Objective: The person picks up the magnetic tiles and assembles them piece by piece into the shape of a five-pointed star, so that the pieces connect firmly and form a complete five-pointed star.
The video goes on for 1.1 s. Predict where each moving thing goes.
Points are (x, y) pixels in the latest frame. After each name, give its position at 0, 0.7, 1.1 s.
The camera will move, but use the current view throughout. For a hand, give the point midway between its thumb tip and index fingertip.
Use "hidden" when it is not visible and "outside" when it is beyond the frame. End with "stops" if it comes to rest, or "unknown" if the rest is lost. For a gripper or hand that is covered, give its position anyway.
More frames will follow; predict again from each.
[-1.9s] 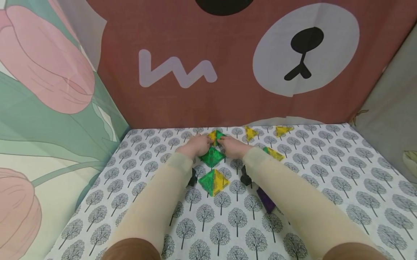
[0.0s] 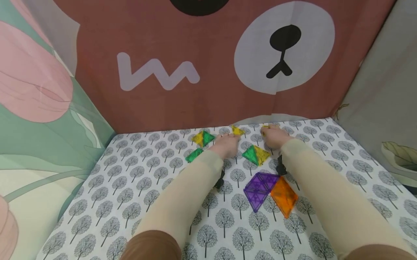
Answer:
yellow triangular magnetic tile: (237, 131) (234, 134) (240, 140)
left hand: (240, 140) (234, 148) (232, 148)

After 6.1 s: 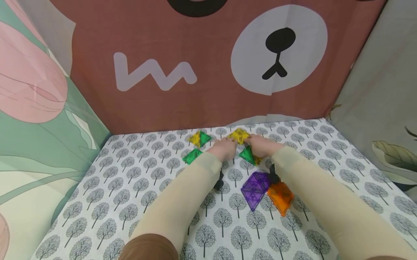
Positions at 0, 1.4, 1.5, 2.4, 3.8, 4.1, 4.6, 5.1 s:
purple and orange tile assembly: (266, 190) (266, 190) (266, 190) (266, 190) (261, 206) (260, 207) stops
left hand: (237, 145) (232, 203) (229, 197) (227, 194) (228, 195) (228, 195) (229, 195) (232, 198)
right hand: (249, 142) (282, 204) (285, 198) (292, 198) (291, 192) (290, 192) (284, 195) (276, 200)

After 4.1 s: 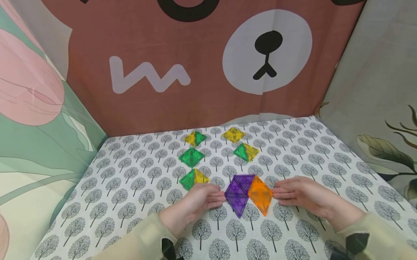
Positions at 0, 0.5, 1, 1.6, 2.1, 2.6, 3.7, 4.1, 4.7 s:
right hand: (280, 185) (275, 188) (268, 193) (269, 196) (269, 196) (269, 195) (270, 192) (269, 193) (268, 194)

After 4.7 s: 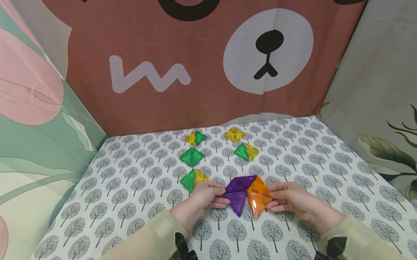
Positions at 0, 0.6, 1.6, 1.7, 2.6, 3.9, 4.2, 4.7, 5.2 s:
green and yellow tile diamond: (195, 178) (195, 178) (195, 178) (195, 178) (195, 178) (195, 182) (195, 184) (196, 185) (211, 173)
left hand: (228, 191) (229, 193) (229, 195) (228, 194) (183, 170) (181, 181) (183, 182) (185, 181) (198, 172)
right hand: (269, 195) (267, 195) (271, 195) (271, 195) (248, 166) (215, 178) (212, 180) (212, 177) (227, 169)

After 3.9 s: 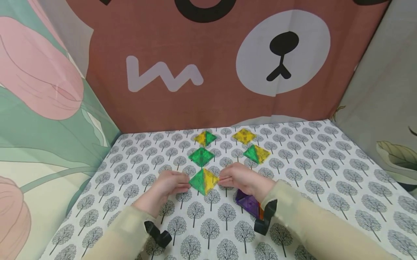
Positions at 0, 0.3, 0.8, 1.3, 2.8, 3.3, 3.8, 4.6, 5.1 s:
green and yellow tile diamond: (204, 181) (204, 184) (204, 184) (220, 173) (255, 174) (254, 175) (253, 176) (253, 176) (240, 180)
left hand: (190, 180) (192, 180) (194, 180) (208, 171) (244, 175) (244, 176) (244, 177) (242, 178) (231, 186)
right hand: (224, 178) (221, 180) (221, 178) (236, 170) (268, 175) (267, 177) (265, 178) (295, 198) (287, 179)

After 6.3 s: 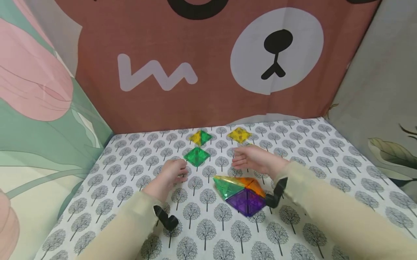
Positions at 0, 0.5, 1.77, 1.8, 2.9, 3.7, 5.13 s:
green tile diamond: (197, 156) (197, 156) (203, 162) (203, 162) (212, 164) (239, 164) (243, 175)
left hand: (185, 162) (180, 151) (192, 161) (193, 161) (205, 158) (231, 159) (238, 171)
right hand: (236, 152) (215, 144) (215, 150) (214, 150) (221, 157) (249, 158) (253, 172)

